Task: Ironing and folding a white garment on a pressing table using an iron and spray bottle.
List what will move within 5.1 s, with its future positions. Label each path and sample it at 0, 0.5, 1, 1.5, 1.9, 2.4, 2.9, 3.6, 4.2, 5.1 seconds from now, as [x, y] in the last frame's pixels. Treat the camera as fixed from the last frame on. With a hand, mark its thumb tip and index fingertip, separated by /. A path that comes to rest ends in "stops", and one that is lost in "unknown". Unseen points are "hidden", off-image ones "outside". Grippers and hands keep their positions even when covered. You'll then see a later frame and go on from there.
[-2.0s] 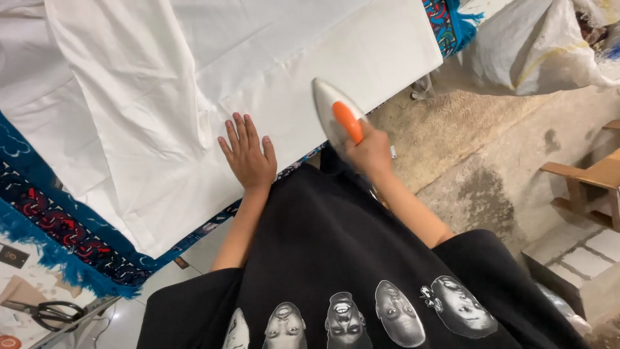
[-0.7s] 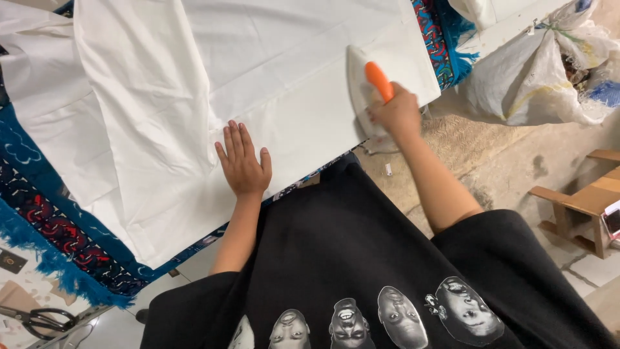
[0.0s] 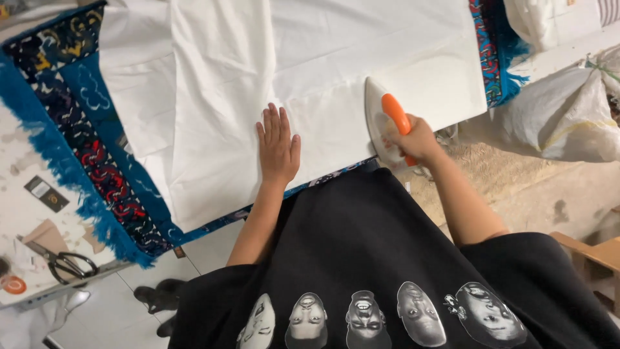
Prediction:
iron with orange handle: [389, 124] [292, 149] [303, 135] [358, 126] [317, 150] [474, 101] [324, 149] [280, 180] [232, 202] [221, 216]
left hand: [296, 135]/[283, 110] [216, 189]/[195, 174] [216, 187]/[191, 173] [217, 187]/[191, 172] [216, 186]/[191, 172] [216, 186]/[189, 171] [192, 221]/[175, 220] [189, 225]/[186, 221] [193, 228]/[193, 222] [169, 246]/[179, 240]
right hand: [388, 135]/[390, 125] [292, 162]/[295, 149] [307, 140]/[309, 132] [362, 134]/[361, 128] [321, 168]/[323, 153] [480, 107]/[487, 98] [330, 162]/[330, 158] [288, 196]/[289, 192] [239, 216]/[247, 204] [223, 237]/[234, 227]

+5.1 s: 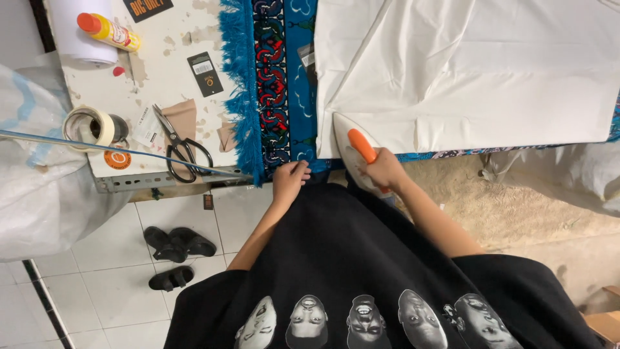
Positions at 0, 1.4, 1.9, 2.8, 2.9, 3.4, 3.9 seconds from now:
iron with orange handle: [359, 152] [350, 155] [367, 154] [344, 143] [330, 143] [421, 183] [584, 187]
white long-sleeved garment: [460, 53] [460, 53] [460, 53] [460, 53] [460, 53] [460, 53] [478, 57]
left hand: [306, 163]/[308, 163] [317, 155]/[311, 155] [313, 155]/[311, 158] [276, 154]/[290, 167] [266, 154]/[287, 168] [282, 140]/[297, 152] [326, 140]/[307, 152]
right hand: [358, 171]/[363, 167] [349, 172]/[351, 172] [364, 173]/[364, 171] [345, 161]/[344, 158] [326, 163]/[328, 161] [417, 199]/[414, 188] [568, 194]/[574, 192]

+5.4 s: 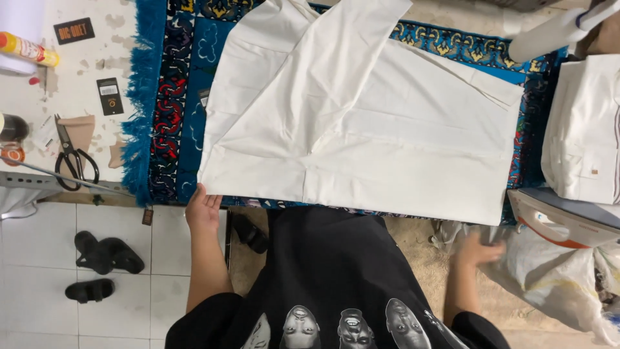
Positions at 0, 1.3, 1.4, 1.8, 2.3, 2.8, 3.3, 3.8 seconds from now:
white long-sleeved garment: [354, 121] [335, 110] [339, 115] [353, 122] [356, 125] [362, 124] stops
left hand: [199, 184]/[205, 183] [207, 178]/[210, 179] [207, 178]/[209, 179] [207, 176]/[208, 178] [206, 173]/[204, 173] [208, 169]/[201, 173] [305, 170]/[302, 149] [318, 163]/[316, 138]
right hand: [475, 230]/[503, 238] [419, 42]/[414, 56] [445, 85]/[433, 93] [450, 168]/[444, 153] [464, 199]/[451, 187] [434, 198]/[453, 183] [421, 191]/[441, 172] [427, 185]/[449, 171]

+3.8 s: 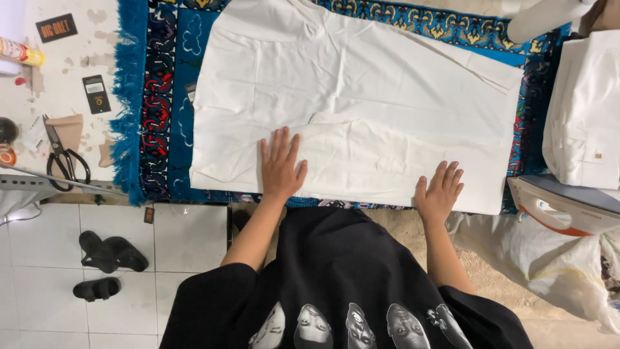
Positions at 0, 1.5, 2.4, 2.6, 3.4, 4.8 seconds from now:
white spray bottle: [542, 17] [542, 17] [547, 8] [524, 61] [395, 198] [335, 154]
left hand: [307, 161]/[303, 135] outside [294, 122]/[290, 105] [297, 150]/[293, 130] [198, 112]/[183, 102] [179, 151]/[175, 141]
right hand: [421, 178]/[444, 163] [504, 56]/[510, 48] outside [544, 53]/[586, 58] [381, 185]/[389, 171] [319, 154]/[319, 141]

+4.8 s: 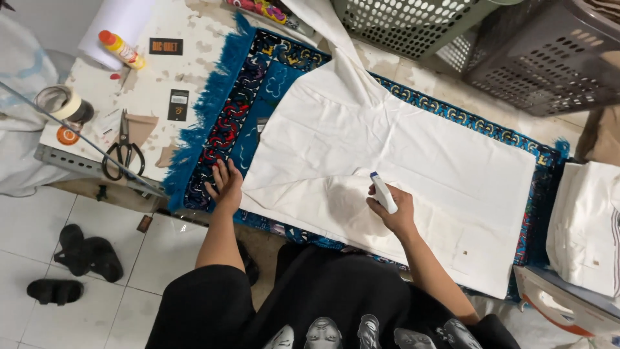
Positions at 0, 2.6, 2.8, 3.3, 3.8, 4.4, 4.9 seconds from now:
iron with orange handle: [564, 302] [564, 302] [566, 298] [489, 221] [435, 145] [433, 184] [469, 166]
white spray bottle: [378, 206] [518, 100] stops
left hand: [233, 168]/[228, 158] [237, 172]/[231, 162] [218, 170]/[210, 168] [234, 176]/[222, 166] [240, 180]/[231, 169] [237, 179]/[228, 169] [237, 179]/[221, 171]
right hand: [368, 202]/[371, 191] [525, 305]/[563, 316] [541, 295]/[578, 331] [492, 227]/[511, 224] [439, 145]/[448, 130] [446, 196]/[452, 183] [477, 164]/[481, 165]

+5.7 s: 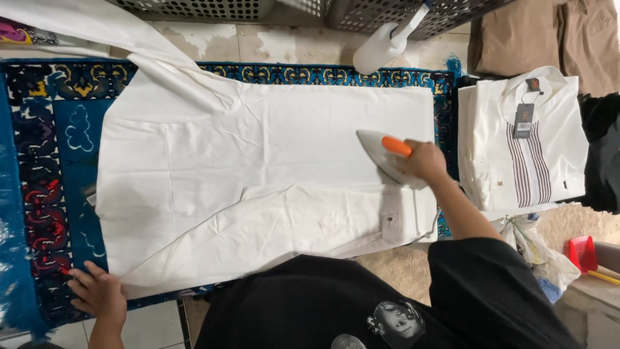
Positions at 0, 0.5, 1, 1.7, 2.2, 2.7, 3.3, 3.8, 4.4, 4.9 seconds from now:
iron with orange handle: [389, 156] [385, 149] [266, 113] [170, 169] [291, 166] [183, 144] [320, 114] [301, 139] [351, 162] [374, 134]
left hand: [119, 269]/[86, 264] [107, 276]/[95, 255] [119, 268]/[111, 255] [129, 264]/[108, 253] [136, 256]/[108, 252] [132, 263]/[105, 259] [126, 270]/[109, 257] [125, 270]/[107, 257] [112, 275]/[101, 260] [125, 273]/[105, 260]
right hand: [398, 159]/[402, 158] [391, 157]/[396, 137] [276, 108]/[276, 96] [177, 169]/[170, 150] [307, 168]/[301, 159] [181, 143]/[182, 126] [320, 114]/[328, 101] [309, 144]/[311, 129] [353, 165]/[360, 159] [375, 135]/[380, 132]

